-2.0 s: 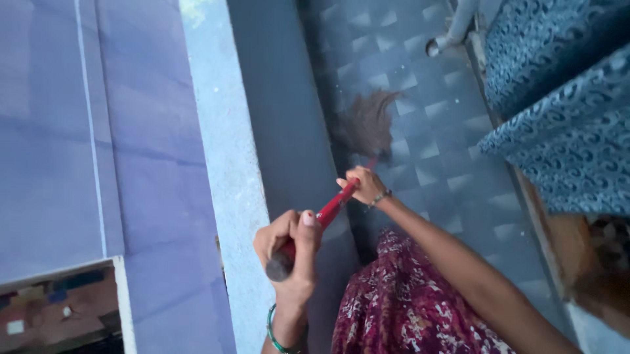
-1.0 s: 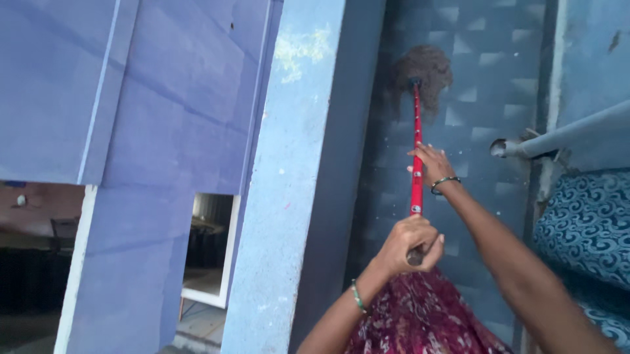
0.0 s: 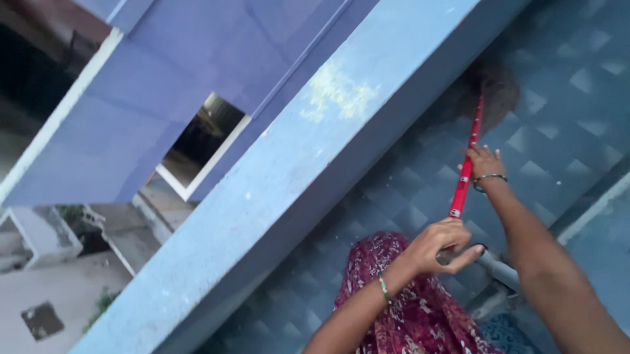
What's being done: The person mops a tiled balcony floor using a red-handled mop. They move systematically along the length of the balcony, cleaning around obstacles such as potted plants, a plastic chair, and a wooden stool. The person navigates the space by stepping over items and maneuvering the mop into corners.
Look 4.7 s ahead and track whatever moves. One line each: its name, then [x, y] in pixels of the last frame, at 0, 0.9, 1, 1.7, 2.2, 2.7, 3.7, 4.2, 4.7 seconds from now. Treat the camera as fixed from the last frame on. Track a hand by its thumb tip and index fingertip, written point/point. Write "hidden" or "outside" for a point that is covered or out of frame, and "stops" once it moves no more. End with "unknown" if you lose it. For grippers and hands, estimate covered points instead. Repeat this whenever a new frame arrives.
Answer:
red-handled string mop: [471, 155] outside outside [508, 232] [383, 313] outside [572, 286] [575, 224] [538, 197]
left hand: [478, 249]/[446, 252] outside outside [458, 269]/[470, 282] outside outside outside outside outside/[611, 306]
right hand: [455, 166]/[461, 149] outside outside [491, 219]/[497, 216] [363, 284]/[380, 287] [330, 346]/[342, 345] [501, 242]/[507, 254] [508, 192]/[517, 202] [469, 181]/[476, 193]

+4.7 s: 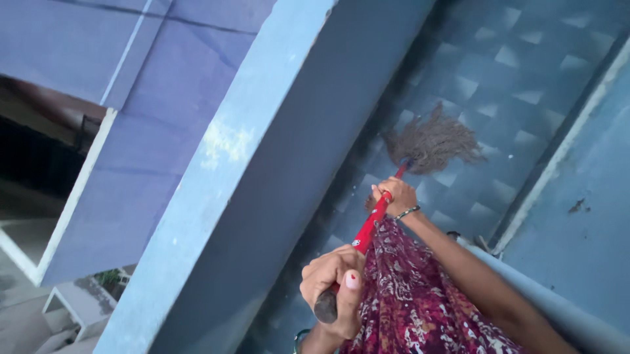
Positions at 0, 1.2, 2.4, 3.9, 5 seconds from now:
red-handled string mop: [385, 200] [404, 40] outside outside outside
left hand: [355, 269]/[341, 289] [399, 17]/[381, 40] outside outside outside
right hand: [373, 190]/[384, 198] [390, 68]/[404, 80] [467, 17]/[475, 31] [544, 24]/[553, 33] outside

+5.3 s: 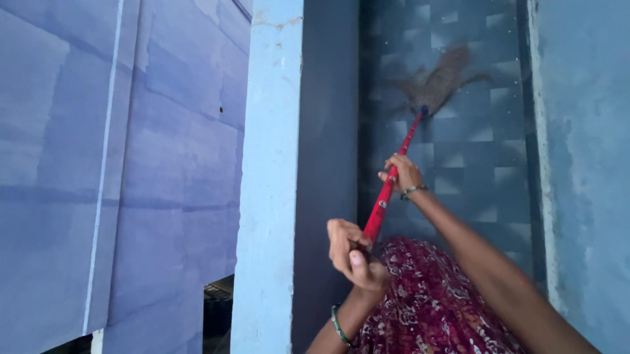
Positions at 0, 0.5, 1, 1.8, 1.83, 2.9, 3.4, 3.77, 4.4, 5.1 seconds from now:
red-handled string mop: [394, 173] [367, 175] [376, 107] [413, 84] [413, 83] [458, 65] [471, 89] [496, 69] [501, 87] [437, 54]
left hand: [352, 247]/[364, 242] [346, 225]/[349, 246] [387, 140]/[388, 160] [435, 113]/[427, 133] [434, 110]/[425, 131] [466, 76]/[457, 100] outside [525, 58]/[508, 89] outside [385, 65]/[424, 61]
right hand: [381, 174]/[390, 168] [353, 178]/[368, 185] [372, 128]/[375, 119] [402, 107]/[412, 104] [404, 106]/[413, 102] [439, 87]/[449, 83] [447, 110]/[455, 120] [467, 90]/[479, 95] [477, 119]/[481, 127] [414, 84]/[419, 75]

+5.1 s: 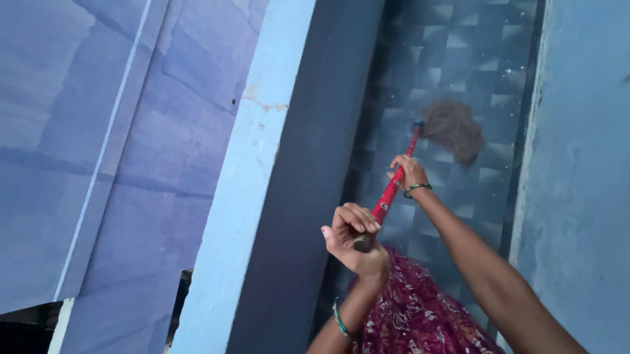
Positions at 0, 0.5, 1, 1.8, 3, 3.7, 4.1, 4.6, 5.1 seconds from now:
red-handled string mop: [399, 175] [391, 150] [398, 47] [402, 13] [405, 115] [487, 15] [422, 55] [425, 100] [497, 4]
left hand: [316, 226]/[356, 226] [372, 173]/[361, 190] [377, 57]/[380, 66] outside/[400, 15] [425, 83]/[418, 113] [458, 16]/[448, 17] [396, 38]/[400, 46] [391, 110]/[410, 120] outside/[492, 9]
right hand: [388, 172]/[394, 165] [380, 155]/[391, 160] [396, 81]/[401, 58] [389, 46]/[402, 49] [402, 165]/[394, 161] [475, 55]/[475, 40] [408, 102]/[417, 98] [418, 146]/[420, 149] [476, 46]/[483, 41]

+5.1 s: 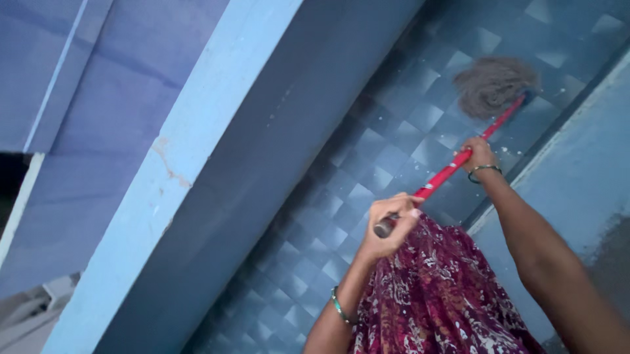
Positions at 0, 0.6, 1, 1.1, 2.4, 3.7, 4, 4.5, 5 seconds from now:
red-handled string mop: [464, 156] [421, 203] [449, 86] [451, 49] outside outside outside outside outside
left hand: [412, 210]/[401, 225] [296, 88]/[359, 118] [252, 104]/[326, 103] [336, 62]/[377, 73] outside outside outside outside unknown
right hand: [450, 151]/[460, 149] [407, 188]/[409, 198] [427, 89]/[436, 89] [424, 69]/[435, 55] outside outside outside outside outside

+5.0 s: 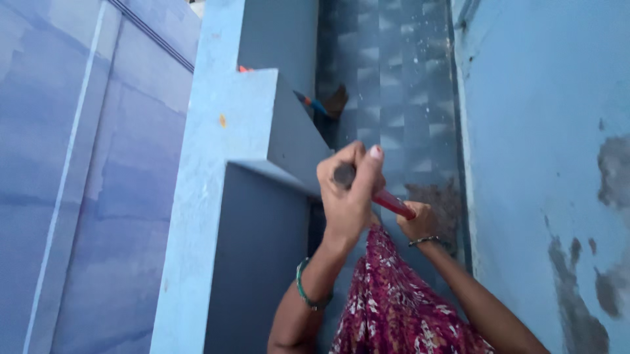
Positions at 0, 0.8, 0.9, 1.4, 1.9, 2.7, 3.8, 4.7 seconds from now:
red-handled string mop: [407, 212] [373, 66] [371, 59] outside outside outside outside outside
left hand: [378, 147]/[362, 181] [374, 46]/[359, 66] [372, 18]/[355, 40] outside outside outside outside outside
right hand: [400, 209]/[403, 211] [369, 96]/[380, 102] [369, 90]/[380, 98] [379, 32]/[387, 33] [326, 37]/[341, 42] outside outside outside

